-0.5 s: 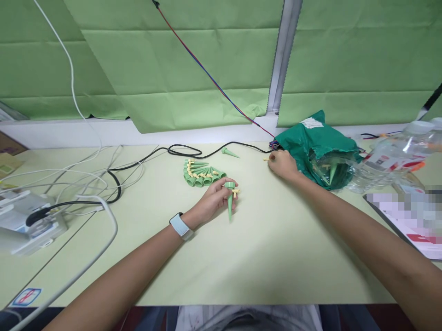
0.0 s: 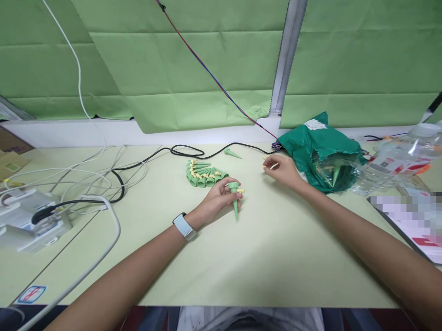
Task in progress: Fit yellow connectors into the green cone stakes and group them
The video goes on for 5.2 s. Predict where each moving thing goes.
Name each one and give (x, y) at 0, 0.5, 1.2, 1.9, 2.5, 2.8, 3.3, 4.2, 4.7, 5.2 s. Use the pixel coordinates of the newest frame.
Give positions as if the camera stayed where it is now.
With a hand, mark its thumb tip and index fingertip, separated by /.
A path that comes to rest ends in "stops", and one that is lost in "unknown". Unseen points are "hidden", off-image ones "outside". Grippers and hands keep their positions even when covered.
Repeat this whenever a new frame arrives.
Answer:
yellow T-shaped connector: (240, 191) (243, 192) (246, 196) stops
small yellow valve screw: (264, 167) (253, 193) (251, 195) (252, 197) (252, 200) (252, 202) (250, 201) stops
left hand: (244, 195)/(241, 186) (245, 197)/(243, 188) (248, 200)/(247, 191) (248, 202)/(248, 193) (249, 204)/(248, 194) (250, 205)/(248, 195) (250, 205)/(249, 195) (251, 202)/(252, 194) stops
right hand: (267, 169)/(264, 168) (256, 194)/(251, 195) (253, 197)/(249, 193) (252, 201)/(252, 203) (252, 202)/(253, 206) (252, 204)/(254, 207) (251, 205)/(252, 207) (251, 201)/(253, 207) (250, 199)/(251, 208) (250, 196)/(251, 212)

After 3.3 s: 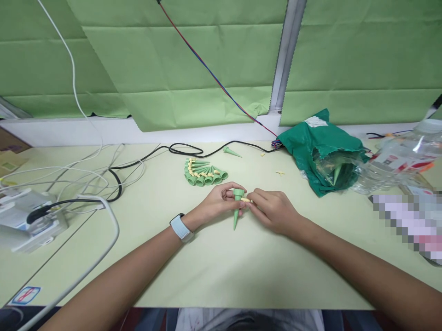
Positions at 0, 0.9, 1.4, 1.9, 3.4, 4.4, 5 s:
green cone stake: (237, 206) (238, 204) (238, 204) (239, 204) (243, 204) (234, 209) (243, 167)
yellow T-shaped connector: (244, 200) (245, 198) (244, 198) (245, 198) (248, 197) (245, 203) (248, 167)
left hand: (248, 204)/(248, 194) (249, 202)/(250, 194) (248, 200)/(250, 191) (249, 201)/(249, 190) (246, 199)/(249, 187) (245, 200)/(255, 197) (244, 211)/(253, 213)
right hand: (250, 204)/(250, 207) (250, 200)/(252, 206) (248, 198)/(250, 207) (248, 195)/(250, 211) (246, 197)/(249, 199) (253, 203)/(240, 193) (247, 171)/(250, 168)

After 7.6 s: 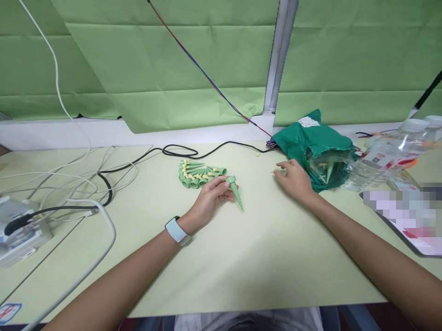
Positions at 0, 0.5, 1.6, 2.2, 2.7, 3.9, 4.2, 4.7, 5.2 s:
green cone stake: (235, 191) (235, 193) (240, 203) (240, 211) (242, 211) (227, 199) (228, 198) stops
yellow T-shaped connector: (278, 171) (261, 182) (246, 195) (245, 202) (245, 202) (232, 191) (235, 191) stops
small yellow valve screw: (258, 154) (258, 154) (258, 154) (258, 154) (258, 154) (260, 156) (257, 164) (248, 190) (248, 194)
left hand: (230, 183)/(235, 183) (231, 184)/(235, 183) (239, 195)/(241, 193) (240, 201)/(238, 201) (242, 203)/(239, 202) (234, 194)/(228, 186) (236, 194)/(229, 185) (237, 194)/(233, 186) (238, 197)/(233, 189)
right hand: (277, 171)/(277, 167) (263, 183)/(262, 183) (250, 195)/(248, 197) (247, 203)/(248, 203) (244, 203)/(247, 204) (261, 159)/(259, 158) (254, 182)/(252, 176) (248, 193)/(248, 189) (248, 196)/(247, 194)

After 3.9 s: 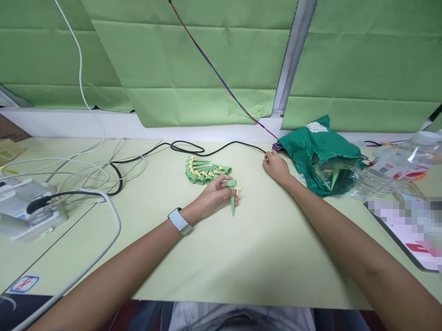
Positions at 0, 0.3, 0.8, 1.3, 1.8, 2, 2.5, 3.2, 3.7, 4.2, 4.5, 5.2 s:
yellow T-shaped connector: (238, 188) (240, 189) (241, 190) (242, 191) (244, 191) (244, 192) (245, 191) (246, 195) (245, 193) (245, 195) stops
small yellow valve screw: (266, 157) (262, 165) (252, 189) (252, 193) (249, 193) (248, 194) (248, 192) (250, 195) (248, 193) (249, 196) stops
left hand: (238, 192)/(233, 184) (241, 192)/(235, 184) (242, 193)/(238, 184) (243, 195)/(238, 187) (244, 195)/(239, 187) (246, 196)/(240, 189) (248, 195)/(240, 187) (249, 198)/(240, 189) (249, 197)/(239, 188) (249, 197)/(241, 189) stops
right hand: (266, 161)/(264, 160) (259, 183)/(257, 176) (252, 192)/(252, 188) (253, 195)/(251, 193) (251, 196)/(248, 195) (249, 196)/(247, 196) (249, 196)/(249, 192) (252, 192)/(253, 206) (250, 195)/(248, 197) (252, 194)/(252, 199) (253, 193)/(254, 205) (252, 198)/(252, 204)

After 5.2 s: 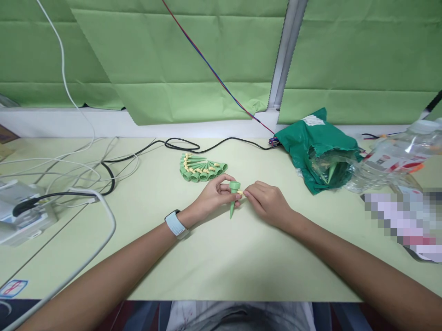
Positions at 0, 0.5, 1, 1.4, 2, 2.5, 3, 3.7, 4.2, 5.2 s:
green cone stake: (233, 197) (234, 197) (234, 198) (234, 196) (239, 198) (238, 193) (241, 191) (239, 196) (244, 204) (237, 194)
yellow T-shaped connector: (240, 193) (241, 193) (241, 193) (240, 192) (243, 192) (243, 191) (247, 193) (245, 191) (248, 192) (242, 186)
small yellow valve screw: (242, 195) (245, 194) (245, 194) (243, 193) (247, 193) (245, 192) (248, 194) (248, 191) (253, 193) (243, 182)
right hand: (247, 194)/(248, 201) (245, 196)/(247, 200) (245, 197)/(246, 200) (245, 194)/(247, 202) (245, 194)/(249, 201) (248, 188)/(248, 200) (247, 184)/(259, 199) (245, 192)/(247, 191) (247, 196)/(249, 196) (250, 195)/(247, 192)

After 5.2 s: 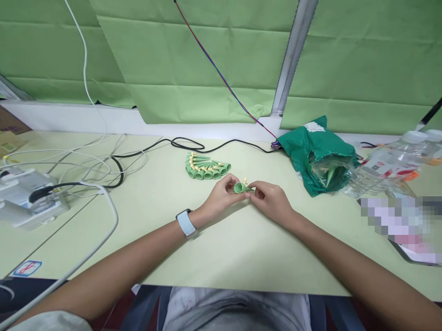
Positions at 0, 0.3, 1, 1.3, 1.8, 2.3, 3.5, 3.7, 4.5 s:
green cone stake: (241, 188) (246, 190) (248, 171) (229, 161) (225, 164) stops
yellow T-shaped connector: (244, 184) (246, 185) (247, 169) hidden hidden hidden hidden hidden hidden
left hand: (251, 193)/(241, 187) (250, 192)/(243, 190) (238, 196)/(243, 186) (237, 198)/(244, 191) (238, 198)/(243, 193) (238, 198)/(244, 194) (239, 197)/(245, 195) (240, 197)/(245, 196) (239, 198)/(244, 200)
right hand: (251, 193)/(248, 191) (252, 193)/(247, 184) (250, 173)/(246, 168) (234, 161)/(232, 160) (234, 164)/(227, 163) (237, 165)/(228, 162) unknown

